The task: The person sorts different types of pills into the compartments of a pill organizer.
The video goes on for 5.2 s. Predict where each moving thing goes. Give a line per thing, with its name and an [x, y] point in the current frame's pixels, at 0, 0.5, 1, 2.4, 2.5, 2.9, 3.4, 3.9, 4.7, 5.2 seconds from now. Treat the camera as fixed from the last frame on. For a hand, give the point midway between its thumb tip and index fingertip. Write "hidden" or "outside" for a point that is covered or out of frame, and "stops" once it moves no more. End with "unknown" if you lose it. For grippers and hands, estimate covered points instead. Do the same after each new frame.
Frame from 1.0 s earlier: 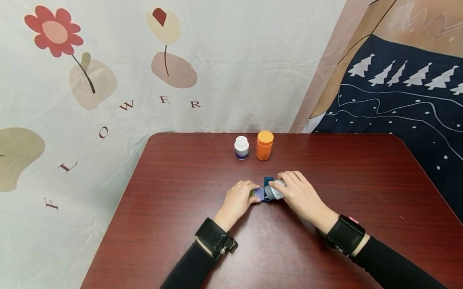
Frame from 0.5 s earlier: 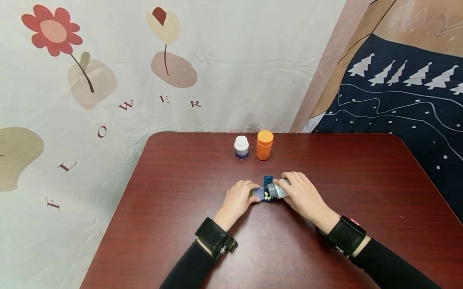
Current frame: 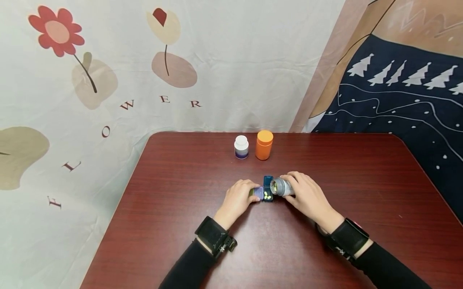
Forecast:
gray pill jar: [284, 187] [290, 192] [275, 208] [264, 225] stops
gray jar lid with orange and white underside: hidden hidden [328, 227] [328, 227] [328, 227] [328, 227] [327, 228] [324, 226] [283, 211] [265, 218]
left hand: [262, 194] [261, 194] [262, 194] [252, 208] [254, 215] [266, 223] [270, 224] stops
right hand: [286, 188] [290, 193] [275, 210] [278, 229] [285, 228] [312, 227] [323, 231] [320, 228] [288, 217] [267, 221]

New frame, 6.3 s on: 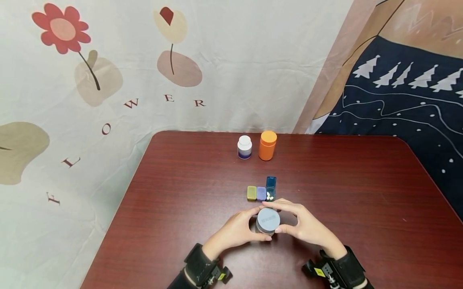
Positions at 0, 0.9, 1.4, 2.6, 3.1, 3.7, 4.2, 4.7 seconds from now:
right hand: [268, 220] [268, 220] [267, 222] [272, 217] [272, 217] [264, 223] [257, 222] [258, 222]

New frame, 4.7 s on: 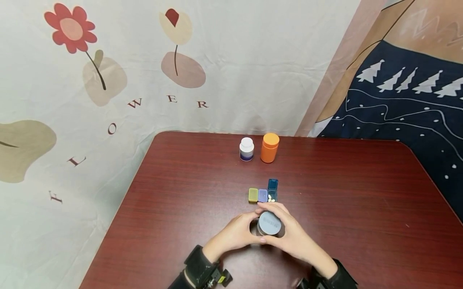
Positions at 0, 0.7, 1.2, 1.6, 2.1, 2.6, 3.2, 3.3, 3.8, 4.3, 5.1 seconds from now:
gray pill jar: [268, 227] [267, 228] [266, 226] [266, 227] [266, 227] [266, 226] [266, 226] [266, 226] [267, 228] [267, 228] [293, 207]
gray jar lid with orange and white underside: [270, 223] [268, 224] [268, 222] [267, 222] [267, 223] [267, 222] [268, 222] [268, 221] [268, 223] [268, 224] [295, 197]
right hand: [259, 224] [265, 227] [264, 226] [266, 221] [266, 224] [268, 223] [264, 222] [264, 223] [264, 225] [265, 225] [292, 197]

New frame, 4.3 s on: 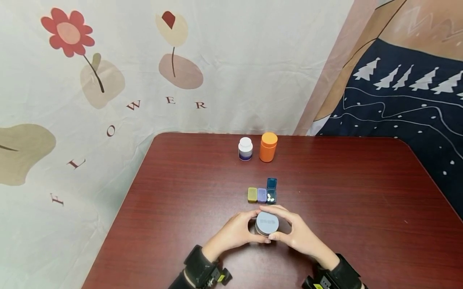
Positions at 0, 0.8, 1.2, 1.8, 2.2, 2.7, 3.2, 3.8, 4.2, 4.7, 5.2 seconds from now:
gray pill jar: [266, 226] [291, 206] [293, 171] [288, 152] stops
gray jar lid with orange and white underside: [267, 222] [294, 196] [294, 162] [290, 144] stops
left hand: [271, 229] [271, 228] [269, 225] [267, 222] [266, 222] [266, 212] [266, 193] [261, 195] stops
right hand: [264, 224] [290, 196] [294, 161] [291, 142] [293, 141] [300, 143] [298, 160] [270, 187] [269, 200] [272, 210] [270, 210]

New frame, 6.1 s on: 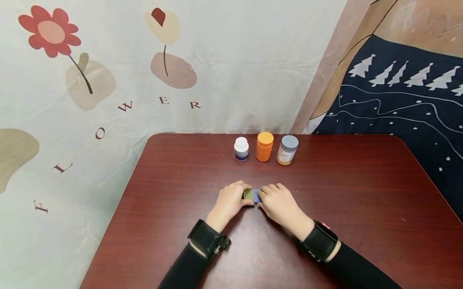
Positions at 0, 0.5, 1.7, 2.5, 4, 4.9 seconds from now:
left hand: [255, 197] [255, 197] [255, 198] [254, 198] [249, 195] [244, 193]
right hand: [261, 200] [261, 199] [258, 181] [259, 178] [256, 158] [261, 140]

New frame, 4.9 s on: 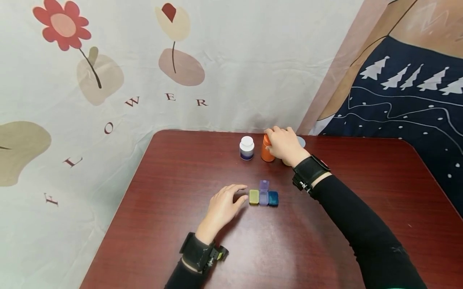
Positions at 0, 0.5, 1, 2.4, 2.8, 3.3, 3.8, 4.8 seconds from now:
orange pill bottle: [269, 148] [269, 148] [275, 159] [265, 228] stops
left hand: [249, 193] [249, 192] [248, 192] [270, 230] stops
right hand: [267, 140] [268, 141] [276, 153] [261, 229] stops

